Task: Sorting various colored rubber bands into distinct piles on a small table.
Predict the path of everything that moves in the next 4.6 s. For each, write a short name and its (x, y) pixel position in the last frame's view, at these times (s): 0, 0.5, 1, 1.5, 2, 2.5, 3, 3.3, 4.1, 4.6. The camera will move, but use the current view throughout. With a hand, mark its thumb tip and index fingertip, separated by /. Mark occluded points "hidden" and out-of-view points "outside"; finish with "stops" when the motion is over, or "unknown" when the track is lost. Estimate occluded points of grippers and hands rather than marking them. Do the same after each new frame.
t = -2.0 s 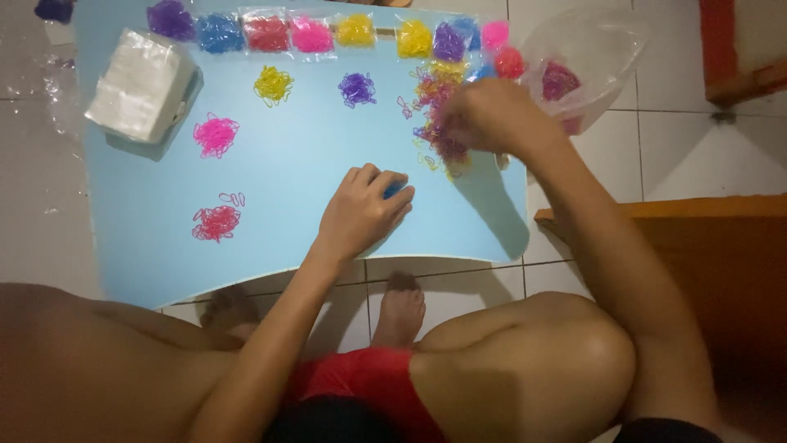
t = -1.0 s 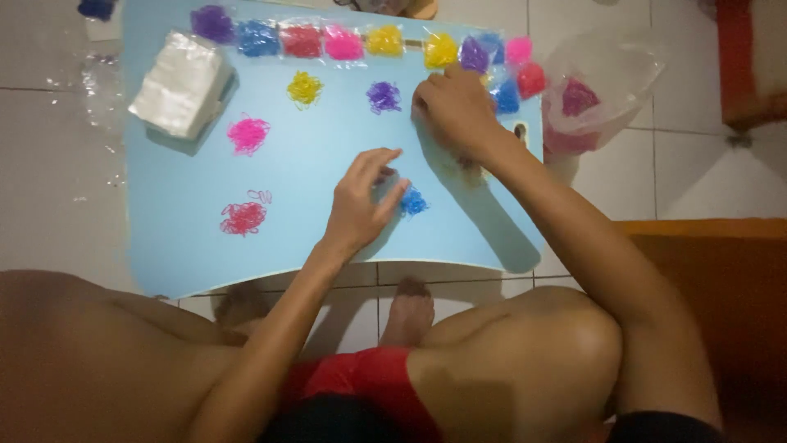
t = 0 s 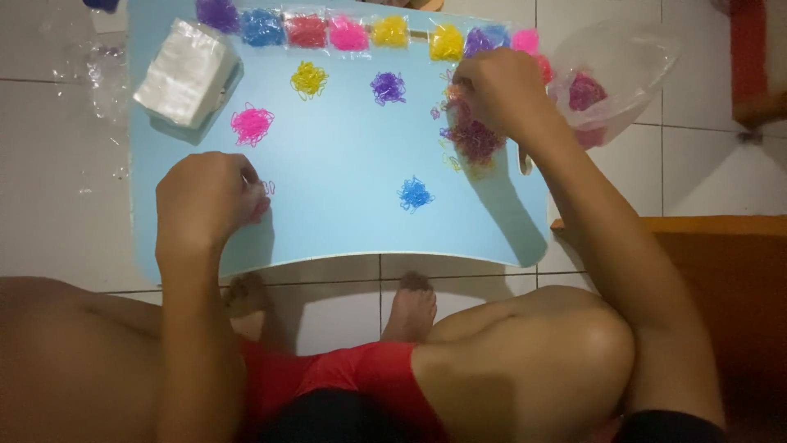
left hand: (250, 203)/(249, 204) (266, 186)/(255, 186) (340, 197)/(326, 196) (338, 199)/(328, 197) (337, 197)/(325, 196) (337, 198)/(325, 196) (352, 195)/(347, 182) (370, 184)/(366, 166) stops
right hand: (464, 83)/(461, 77) (442, 106)/(438, 103) (454, 105)/(457, 99) (459, 94)/(459, 84) (476, 113)/(473, 102) (466, 110)/(468, 108) (438, 129)/(430, 126) (433, 125)/(425, 122) (448, 120)/(446, 112) (451, 117)/(451, 111)

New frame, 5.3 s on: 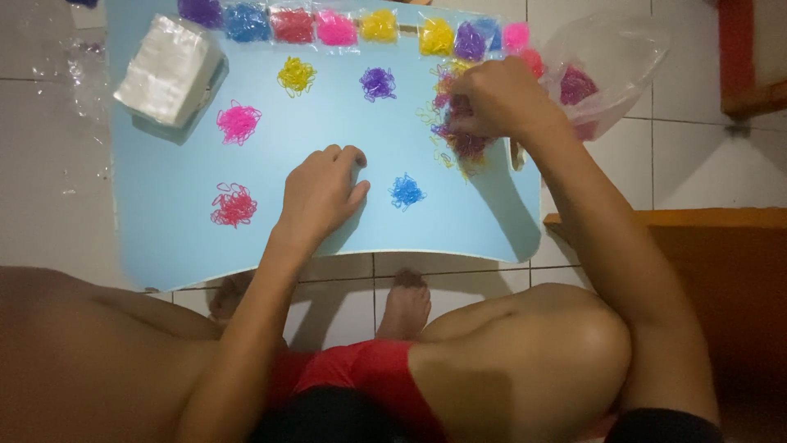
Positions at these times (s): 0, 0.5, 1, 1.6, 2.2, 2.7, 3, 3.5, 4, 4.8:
pinkish-red rubber band: hidden hidden hidden hidden hidden hidden hidden hidden (453, 125) (404, 160)
left hand: (361, 184)/(356, 164) (358, 183)/(354, 164) (360, 183)/(354, 162) (359, 183)/(352, 163) (360, 184)/(353, 164) (361, 182)/(353, 162) (361, 184)/(353, 164) (359, 182)/(354, 163) (361, 183)/(355, 162) (398, 171)/(396, 163)
right hand: (460, 119)/(460, 102) (458, 134)/(451, 122) (470, 144)/(460, 131) (465, 111)/(457, 103) (473, 107)/(466, 99) (458, 128)/(453, 124) (454, 127)/(450, 120) (467, 129)/(463, 127) (459, 125)/(454, 119) (413, 157)/(410, 160)

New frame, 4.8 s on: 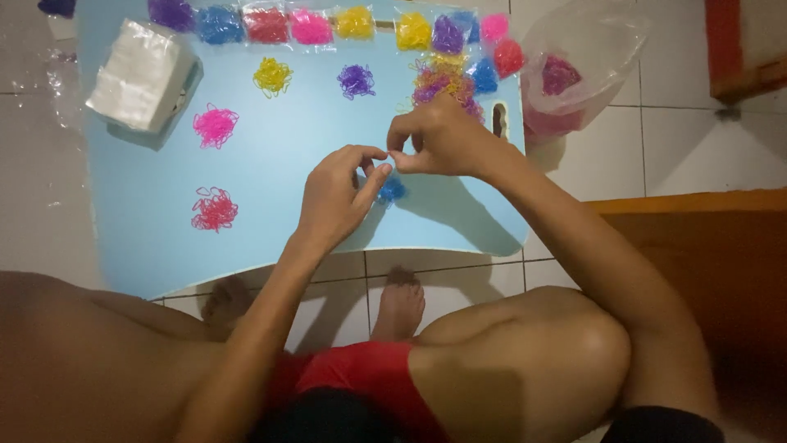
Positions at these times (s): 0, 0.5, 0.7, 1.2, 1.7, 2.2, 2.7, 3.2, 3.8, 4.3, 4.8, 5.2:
pinkish-red rubber band: (390, 155) (383, 158) (382, 158) (380, 154) (377, 149) (374, 149) (374, 148) (372, 154) (340, 152) (347, 150) hidden hidden
left hand: (384, 166)/(382, 158) (375, 159)/(378, 164) (374, 160)/(376, 163) (374, 159)/(376, 158) (365, 152)/(369, 154) (364, 152)/(366, 157) (360, 151)/(370, 151) (367, 156)/(376, 163) (317, 164)/(316, 137) (344, 149)/(343, 142) (362, 152)/(355, 131) (381, 177)/(367, 139)
right hand: (399, 152)/(396, 154) (396, 153)/(391, 159) (396, 154)/(390, 158) (395, 154)/(388, 153) (394, 147)/(384, 145) (387, 153)/(375, 139) (386, 150)/(379, 146) (379, 153)/(362, 146) (425, 113)/(424, 101) (384, 150)/(375, 132) (389, 125)/(383, 119) (464, 72)/(459, 64)

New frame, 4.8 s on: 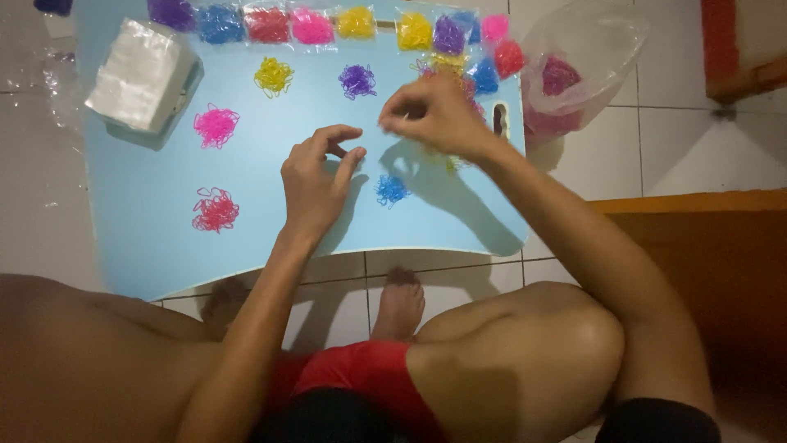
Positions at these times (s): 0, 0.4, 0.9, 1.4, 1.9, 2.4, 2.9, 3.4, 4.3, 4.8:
pink rubber band: hidden hidden hidden hidden hidden (407, 154) (323, 130) hidden hidden hidden
purple rubber band: hidden hidden hidden hidden hidden hidden hidden (403, 120) (353, 142) (352, 145)
left hand: (360, 155)/(354, 134) (379, 180)/(365, 143) (377, 179)/(366, 147) (376, 178)/(366, 148) (376, 178)/(366, 148) (393, 170)/(388, 156) (321, 126)/(320, 131) (265, 134)/(256, 110) (348, 144)/(351, 148) (349, 145)/(349, 150)
right hand: (387, 128)/(381, 122) (461, 76)/(456, 68) (476, 101)/(467, 90) (440, 129)/(444, 127) (451, 133)/(443, 125) (412, 154)/(412, 149) (422, 139)/(424, 135) (405, 117)/(404, 116) (357, 137)/(353, 140) (355, 144)/(356, 145)

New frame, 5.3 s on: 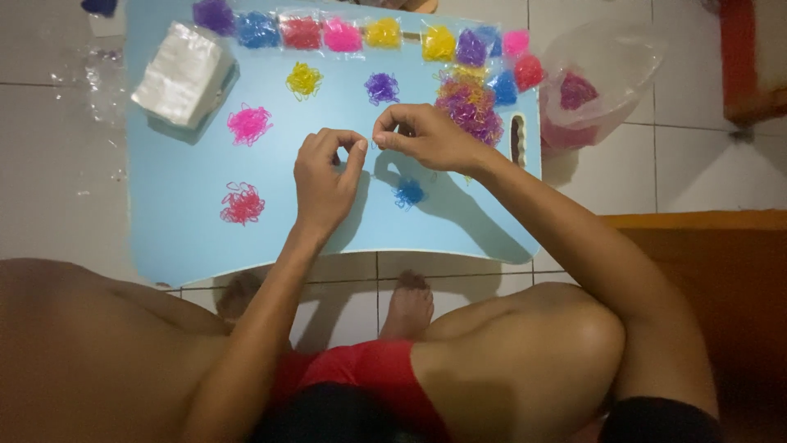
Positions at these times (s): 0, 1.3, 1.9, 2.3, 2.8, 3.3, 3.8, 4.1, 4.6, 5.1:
purple rubber band: (376, 144) (371, 84) hidden hidden hidden hidden hidden hidden hidden hidden
yellow rubber band: (365, 141) (295, 87) hidden hidden hidden hidden hidden hidden hidden hidden
left hand: (360, 138)/(363, 146) (278, 92)/(284, 82) (359, 173)/(359, 144) (356, 173)/(359, 148) (362, 168)/(361, 148) (373, 175)/(379, 159) stops
right hand: (378, 138)/(377, 143) (375, 79)/(375, 80) (371, 99)/(358, 91) (405, 75)/(389, 59) (432, 133)/(424, 136) (507, 116)/(499, 103) (501, 124)/(497, 112) (492, 129)/(493, 124) (458, 138)/(486, 130) (454, 133)/(450, 124)

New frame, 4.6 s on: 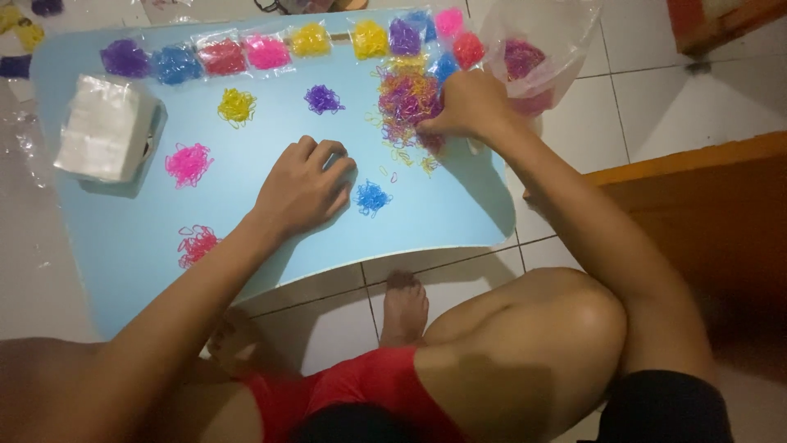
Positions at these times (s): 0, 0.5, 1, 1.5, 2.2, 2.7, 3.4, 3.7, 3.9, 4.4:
purple rubber band: hidden hidden hidden (408, 124) (360, 165) (355, 172) (352, 168) hidden hidden hidden
left hand: (344, 184)/(348, 164) (343, 186)/(348, 162) (346, 183)/(347, 164) (346, 188)/(350, 163) (348, 180)/(349, 169) (346, 171)/(343, 170) (342, 169)/(339, 176) (343, 177)/(344, 176) (348, 185)/(348, 181) (238, 124)/(227, 84)
right hand: (425, 128)/(452, 114) (419, 124)/(413, 116) (414, 124)/(413, 117) (413, 128)/(417, 126) (374, 162)/(367, 162) (365, 171)/(356, 163) (372, 172)/(360, 163) (389, 128)/(382, 128) (391, 126)/(390, 126) (397, 133)/(401, 123)

